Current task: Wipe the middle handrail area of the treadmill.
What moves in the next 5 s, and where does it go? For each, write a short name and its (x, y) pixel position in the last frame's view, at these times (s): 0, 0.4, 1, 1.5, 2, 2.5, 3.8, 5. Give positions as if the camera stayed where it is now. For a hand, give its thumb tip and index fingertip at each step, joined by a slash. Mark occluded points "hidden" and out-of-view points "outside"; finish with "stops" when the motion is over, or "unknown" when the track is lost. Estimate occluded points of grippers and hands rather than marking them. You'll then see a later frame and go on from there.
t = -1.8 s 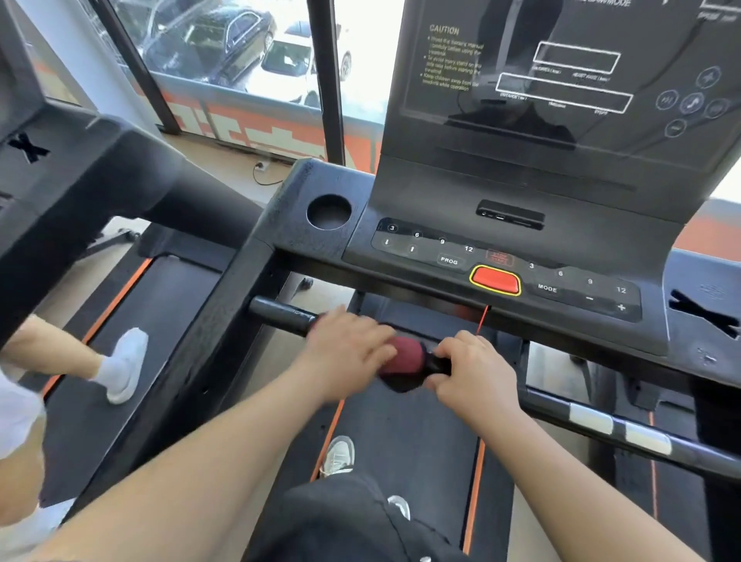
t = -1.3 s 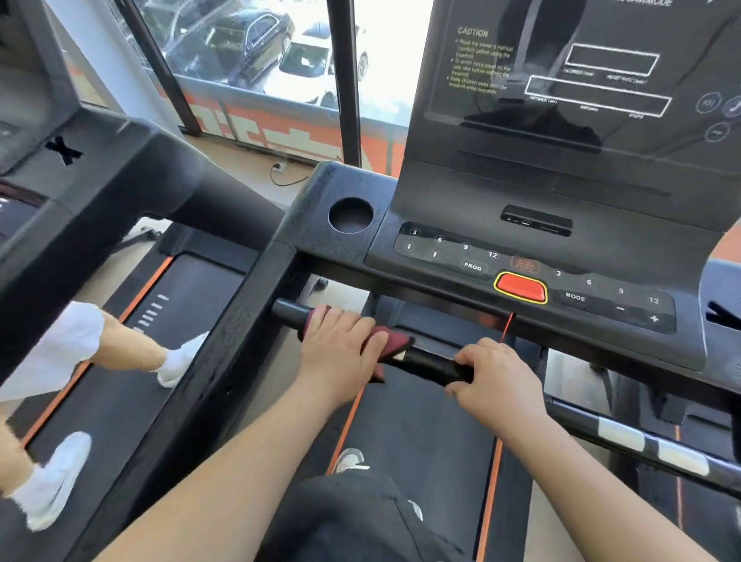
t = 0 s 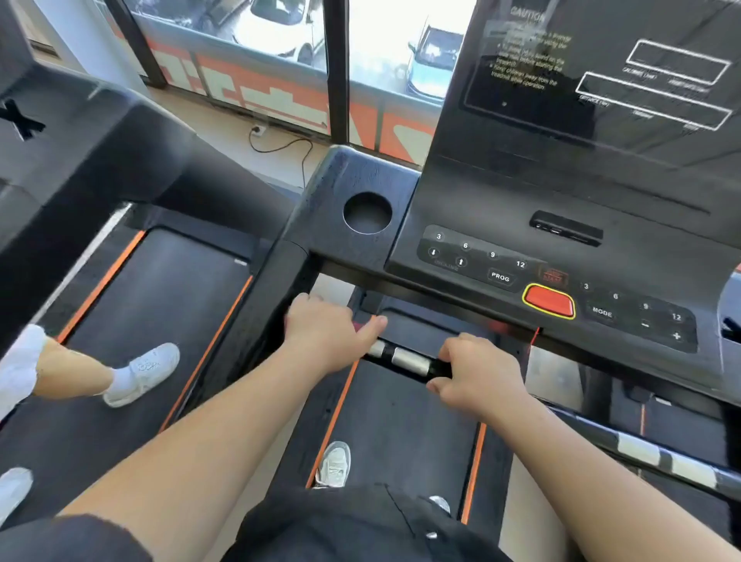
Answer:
maroon cloth with black trim: (352, 327) (333, 303) (283, 321) (290, 310) (296, 300) (354, 336) (435, 376) (489, 386)
left hand: (380, 319)/(338, 340) (357, 305)/(337, 321) (370, 312)/(334, 338) (365, 309)/(337, 335) (339, 309)/(348, 314) (375, 368)/(364, 325) (494, 387)/(482, 385) (498, 371)/(481, 376)
right hand: (431, 378)/(442, 361) (428, 377)/(442, 358) (428, 377)/(441, 356) (427, 376)/(439, 358) (427, 378)/(440, 360) (426, 378)/(439, 359) (538, 421)/(550, 400) (539, 426)/(555, 405)

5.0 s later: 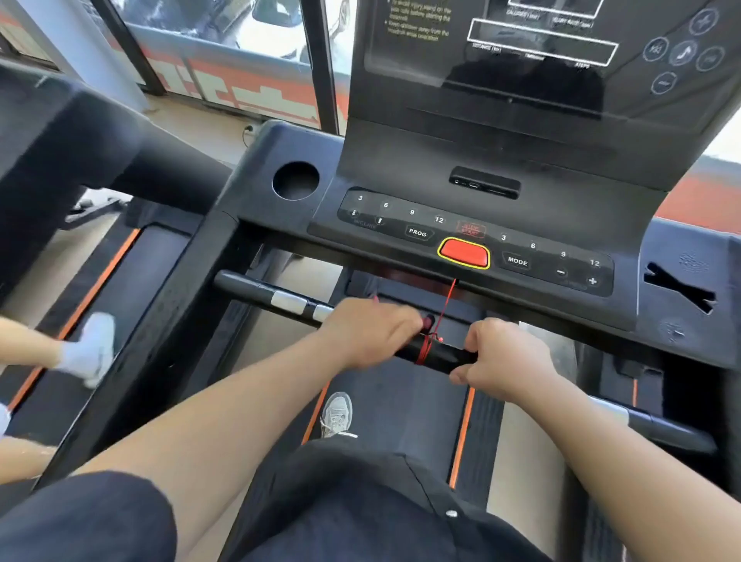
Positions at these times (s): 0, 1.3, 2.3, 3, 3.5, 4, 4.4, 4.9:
maroon cloth with black trim: (408, 337) (476, 375) (494, 368) (515, 369) (522, 369) (468, 391) (523, 352) (454, 344)
left hand: (413, 321)/(403, 329) (519, 402)/(507, 370) (530, 392)/(494, 379) (512, 363)/(498, 363) (522, 350)/(494, 356) (517, 340)/(498, 350) (532, 369)/(520, 364) (530, 359)/(520, 360)
right hand: (453, 372)/(470, 352) (545, 392)/(546, 383) (548, 391)/(546, 382) (538, 398)/(557, 394) (527, 400)/(544, 383) (573, 416)/(586, 395) stops

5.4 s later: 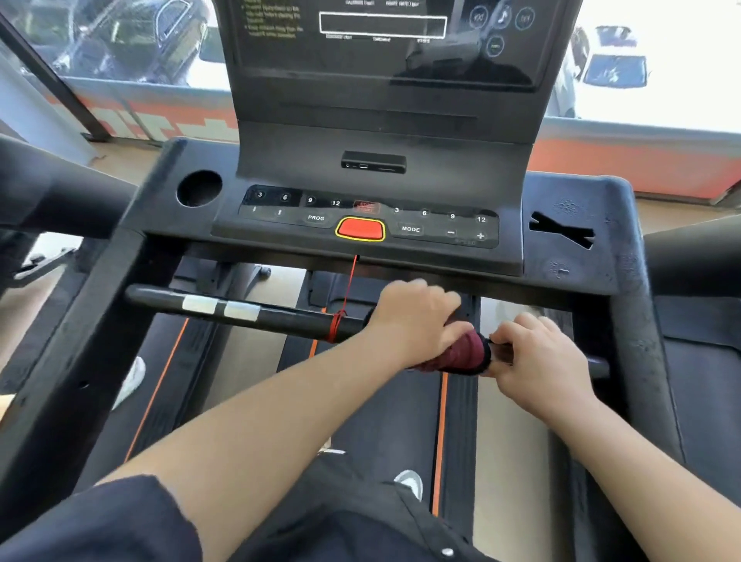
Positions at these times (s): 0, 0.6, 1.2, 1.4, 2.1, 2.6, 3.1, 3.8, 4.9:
maroon cloth with black trim: (452, 352) (454, 362) (474, 353) (473, 347) (488, 364) (499, 351) (505, 354) (511, 382) (534, 363)
left hand: (467, 321)/(436, 313) (484, 312)/(453, 327) (494, 383)/(475, 347) (548, 336)/(511, 336) (505, 386)/(491, 355) (502, 388)/(492, 348) (526, 387)/(498, 357) (518, 330)/(502, 339) (539, 389)/(526, 361)
right hand: (490, 367)/(499, 350) (497, 365)/(501, 350) (536, 388)/(542, 362) (534, 383)/(542, 356) (535, 374)/(539, 348) (529, 378)/(538, 350) (547, 371)/(539, 352) (547, 369)/(540, 354) (630, 384)/(672, 368)

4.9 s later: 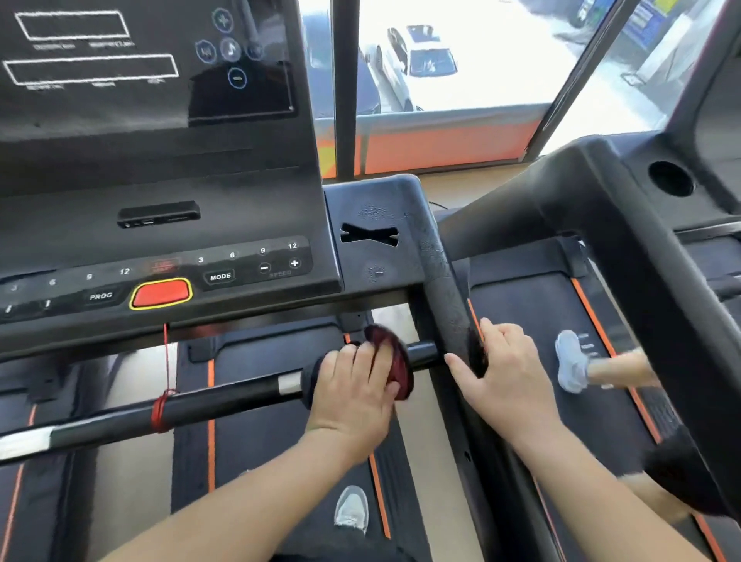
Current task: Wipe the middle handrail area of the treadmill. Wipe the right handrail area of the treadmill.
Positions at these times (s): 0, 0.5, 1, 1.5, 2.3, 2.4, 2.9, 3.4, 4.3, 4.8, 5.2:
maroon cloth with black trim: (380, 365) (390, 358) (411, 350) (410, 351) (422, 349) (423, 346) (420, 342) (425, 340) (395, 371) (363, 317) (399, 206)
left hand: (387, 389)/(375, 364) (423, 366)/(410, 352) (423, 378)/(410, 335) (425, 385)/(414, 346) (414, 337)/(407, 331) (423, 369)/(414, 345) (407, 335)/(403, 322) (411, 339)/(407, 333) (405, 346)/(403, 353) (347, 316)/(358, 319) (403, 225)/(380, 203)
right hand: (450, 357)/(478, 329) (448, 352)/(481, 363) (450, 352)/(481, 361) (450, 351)/(481, 360) (450, 352)/(482, 359) (451, 350)/(481, 357) (449, 351)/(480, 359) (450, 351)/(481, 358) (449, 349)/(482, 356) (441, 338)/(475, 326) (419, 271)/(440, 245)

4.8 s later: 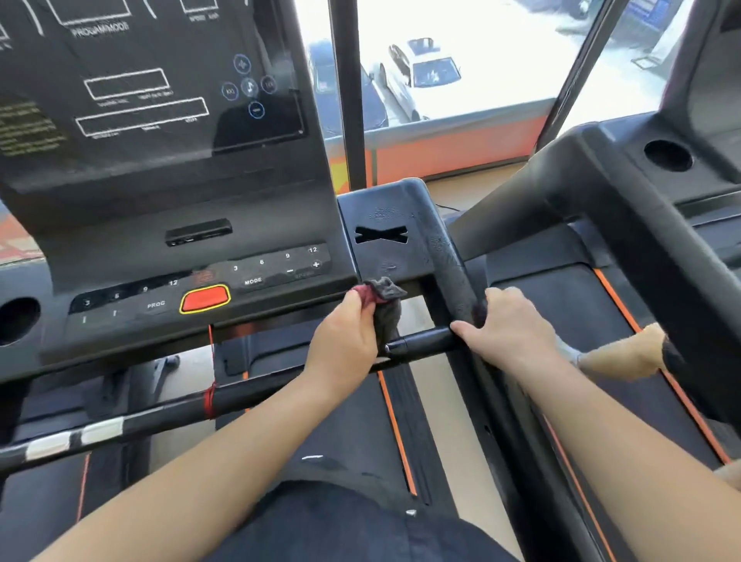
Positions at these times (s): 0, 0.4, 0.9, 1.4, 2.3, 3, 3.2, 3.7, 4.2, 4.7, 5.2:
maroon cloth with black trim: (380, 305) (405, 205) (397, 192) (402, 205) (403, 192) (411, 241) (415, 215) (405, 218) (415, 230) (425, 216) (429, 190)
left hand: (366, 305)/(376, 307) (408, 221)/(388, 204) (401, 206)/(397, 179) (405, 215)/(397, 192) (399, 200)/(391, 180) (404, 258)/(406, 232) (406, 230)/(400, 206) (403, 238)/(388, 210) (419, 254)/(412, 220) (416, 234)/(418, 206) (426, 187)/(425, 174)
right hand: (453, 321)/(485, 309) (428, 262)/(446, 239) (425, 268)/(445, 242) (427, 267)/(447, 239) (426, 267)/(446, 237) (427, 264)/(439, 248) (429, 264)/(447, 242) (428, 263)/(446, 246) (424, 265)/(443, 247) (426, 261)/(446, 238) (466, 246)/(470, 234)

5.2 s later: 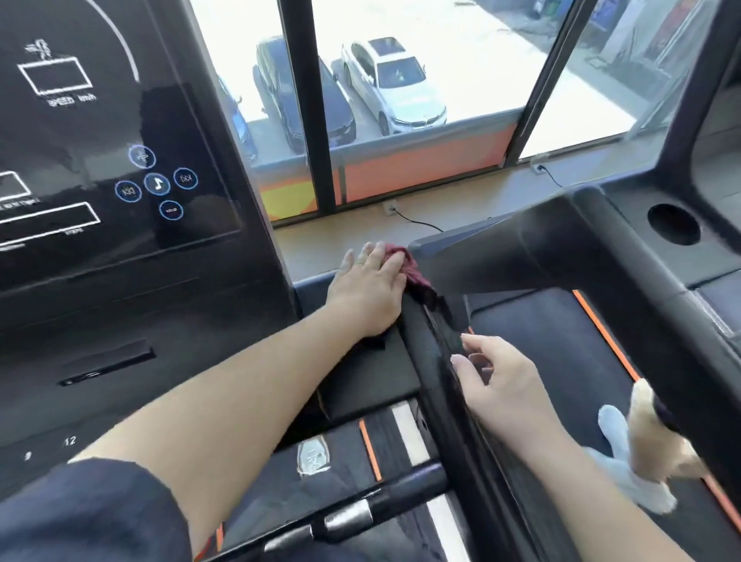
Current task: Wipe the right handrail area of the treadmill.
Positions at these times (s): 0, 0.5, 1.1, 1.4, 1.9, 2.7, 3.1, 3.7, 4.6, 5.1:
maroon cloth with black trim: (405, 273) (419, 281) (467, 400) (453, 391) (480, 401) (372, 300) (371, 260) (384, 270) (416, 321) (442, 363)
left hand: (402, 274)/(400, 250) (430, 297)/(424, 293) (458, 376)/(466, 373) (449, 396)/(439, 376) (482, 404)/(468, 379) (352, 319)/(348, 283) (331, 339)/(337, 323) (347, 369)/(359, 362) (381, 384)/(394, 378) (406, 449)/(419, 432)
right hand: (457, 360)/(460, 339) (500, 364)/(482, 345) (475, 366)/(469, 361) (452, 380)/(453, 407) (497, 389)/(507, 387) (351, 348)/(376, 298) (354, 271)/(360, 250) (369, 296)/(379, 259) (409, 356)/(414, 315) (433, 390)/(446, 347)

